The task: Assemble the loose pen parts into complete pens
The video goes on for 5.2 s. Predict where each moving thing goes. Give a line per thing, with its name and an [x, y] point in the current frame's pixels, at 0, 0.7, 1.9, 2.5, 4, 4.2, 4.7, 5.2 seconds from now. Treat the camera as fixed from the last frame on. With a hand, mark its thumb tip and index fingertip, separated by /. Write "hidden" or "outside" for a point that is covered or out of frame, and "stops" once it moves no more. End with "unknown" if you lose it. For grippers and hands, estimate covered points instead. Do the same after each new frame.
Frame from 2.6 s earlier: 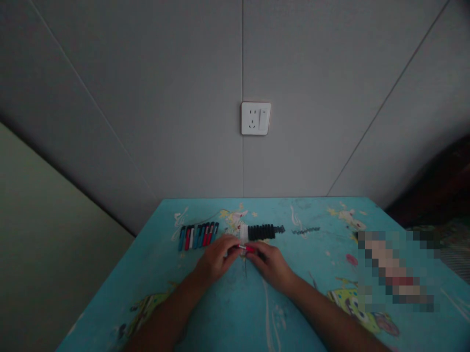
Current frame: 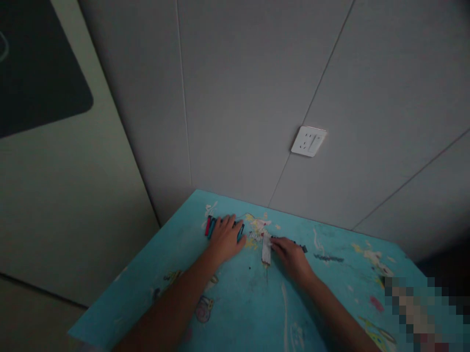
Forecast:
blue pen barrel: [240, 233] [240, 233] [240, 233] [240, 233] [241, 229] [240, 230] [244, 228] [267, 250]
left hand: [244, 237]/[244, 222] [244, 235]/[242, 220] [267, 265]/[257, 268] [278, 295]/[270, 297] [242, 229]/[238, 234] [241, 232]/[238, 236] [245, 231]/[243, 230] [269, 251]/[267, 234]
right hand: [277, 249]/[270, 244] [260, 237]/[251, 233] [289, 283]/[280, 279] [284, 282]/[278, 280] [286, 280]/[279, 279] [286, 281]/[279, 280] [285, 281]/[278, 280] [285, 281]/[279, 273]

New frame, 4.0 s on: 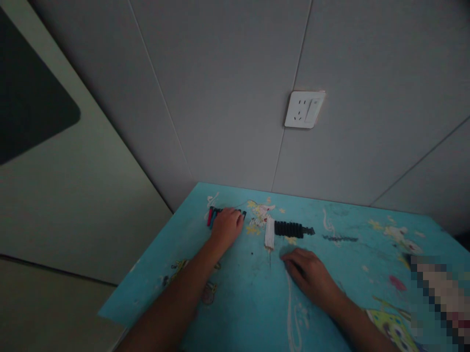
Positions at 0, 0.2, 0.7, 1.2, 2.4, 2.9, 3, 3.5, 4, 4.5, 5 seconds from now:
blue pen barrel: [243, 216] [242, 217] [245, 215] [268, 235] [280, 249] [283, 254] [281, 251] [286, 252] [308, 258] [297, 250] [291, 256]
left hand: [243, 216]/[240, 221] [243, 218]/[240, 222] [246, 217]/[244, 217] [269, 236]/[267, 219] [278, 255]/[280, 252] [281, 259]/[281, 256] [280, 257]/[281, 254] [279, 258]/[283, 251] [249, 225]/[250, 224] [259, 227]/[260, 225] [275, 252]/[281, 251]
right hand: [290, 263]/[283, 262] [290, 263]/[283, 263] [290, 264]/[282, 263] [288, 264]/[282, 256] [314, 243]/[312, 235] [311, 243]/[305, 234] [305, 248]/[299, 242] [296, 256]/[292, 255] [319, 249]/[311, 248] [301, 256]/[293, 253] [291, 261]/[285, 251]

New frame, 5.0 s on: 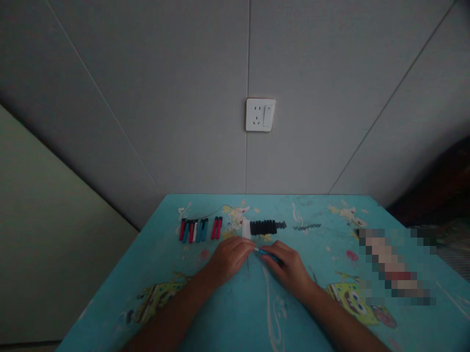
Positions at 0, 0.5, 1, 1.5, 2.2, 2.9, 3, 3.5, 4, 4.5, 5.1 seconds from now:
blue pen barrel: [266, 253] [255, 259] [253, 262] [235, 234] [241, 241] [246, 243] [246, 244] [241, 230] [251, 246] [248, 249] [252, 247]
white ink refill: hidden hidden hidden hidden hidden [256, 239] [257, 239] [262, 232] [264, 243] [261, 250] [255, 246]
left hand: [250, 253]/[256, 251] [256, 268]/[260, 253] [257, 269]/[262, 243] [239, 238]/[239, 235] [244, 245]/[245, 239] [247, 245]/[251, 238] [247, 247]/[251, 240] [237, 235]/[242, 229] [246, 250]/[248, 245] [244, 254]/[244, 252] [253, 255]/[250, 251]
right hand: [265, 258]/[259, 250] [266, 263]/[259, 258] [262, 270]/[256, 261] [259, 258]/[255, 252] [253, 254]/[256, 253] [264, 247]/[264, 249] [265, 246]/[265, 249] [281, 239]/[274, 235] [277, 244]/[269, 234] [273, 252]/[266, 239] [260, 251]/[253, 244]

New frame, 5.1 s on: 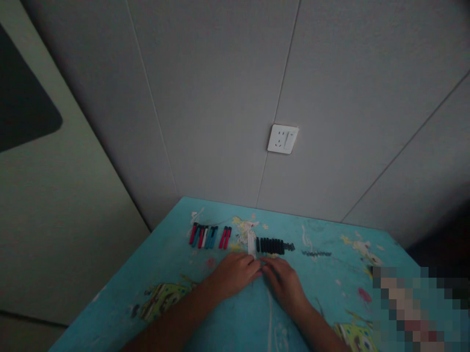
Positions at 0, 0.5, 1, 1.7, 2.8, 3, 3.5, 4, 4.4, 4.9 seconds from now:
blue pen barrel: [260, 266] hidden hidden [249, 249] hidden hidden hidden hidden hidden hidden
white ink refill: [263, 266] hidden hidden [256, 247] hidden hidden hidden hidden hidden hidden
black pen grip section: [258, 244] [260, 245] [262, 245] [278, 251] [268, 256] [276, 253] [291, 264] [294, 288] stops
left hand: [260, 275]/[257, 270] [243, 252]/[244, 247] [247, 254]/[248, 252] [249, 254]/[250, 257] [252, 261]/[253, 260] [251, 258]/[252, 259] [247, 255]/[252, 250] [250, 259]/[253, 259] [251, 261]/[254, 261] [251, 261]/[253, 262]
right hand: [268, 272]/[262, 263] [258, 255]/[261, 247] [264, 250]/[263, 248] [279, 255]/[278, 250] [271, 261]/[268, 256] [276, 258]/[274, 253] [281, 260]/[279, 262] [292, 257]/[292, 257] [292, 256]/[292, 255] [296, 257]/[297, 262]

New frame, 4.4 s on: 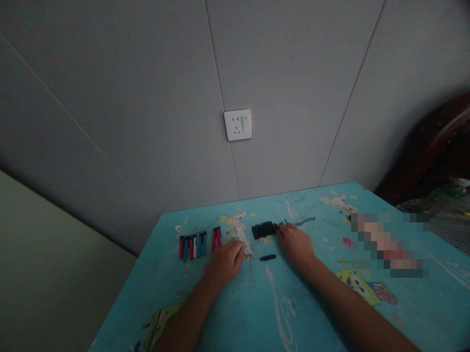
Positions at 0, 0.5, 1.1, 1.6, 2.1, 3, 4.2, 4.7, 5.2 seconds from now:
black pen grip section: [268, 257] [268, 257] [268, 257] [268, 257] [268, 257] [280, 287] [250, 250] [240, 256] [246, 250]
left hand: [243, 250]/[247, 249] [243, 250]/[246, 251] [245, 250]/[247, 251] [245, 251]/[247, 253] [248, 256]/[252, 244] [251, 259]/[254, 252] [249, 257]/[252, 253] [256, 267]/[252, 259] [248, 257]/[254, 252]
right hand: [281, 231]/[280, 230] [284, 230]/[286, 235] [264, 244]/[259, 242] [264, 243]/[260, 242] [258, 252]/[254, 253] [281, 298]/[275, 291] [263, 251]/[259, 250] [255, 259]/[256, 261] [259, 251]/[255, 251]

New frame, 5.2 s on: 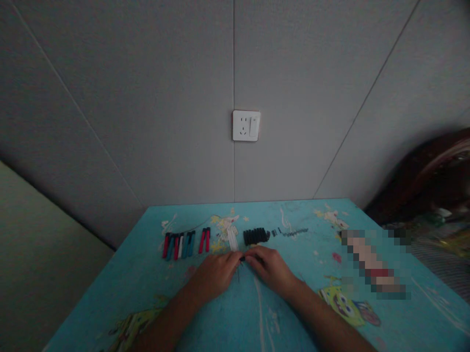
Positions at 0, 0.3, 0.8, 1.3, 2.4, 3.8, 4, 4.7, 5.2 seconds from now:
black pen grip section: [243, 258] [238, 257] [234, 252] [235, 252] [235, 251] [236, 252] [236, 252] [235, 257] [239, 258]
small metal pen tip: hidden hidden hidden [258, 239] [250, 247] [247, 248] [246, 251] [245, 253] [242, 257]
left hand: [236, 263]/[243, 258] [237, 263]/[236, 260] [233, 256]/[236, 252] [236, 257]/[239, 248] [233, 257]/[235, 252] [230, 261]/[237, 250] [230, 262]/[237, 251] [231, 265]/[235, 257] [233, 266]/[236, 259]
right hand: [249, 258]/[245, 258] [280, 235]/[277, 228] [287, 235]/[286, 231] [262, 241]/[258, 239] [255, 248]/[251, 245] [251, 253]/[246, 249] [250, 254]/[245, 250] [250, 256]/[245, 252] [246, 261]/[241, 256]

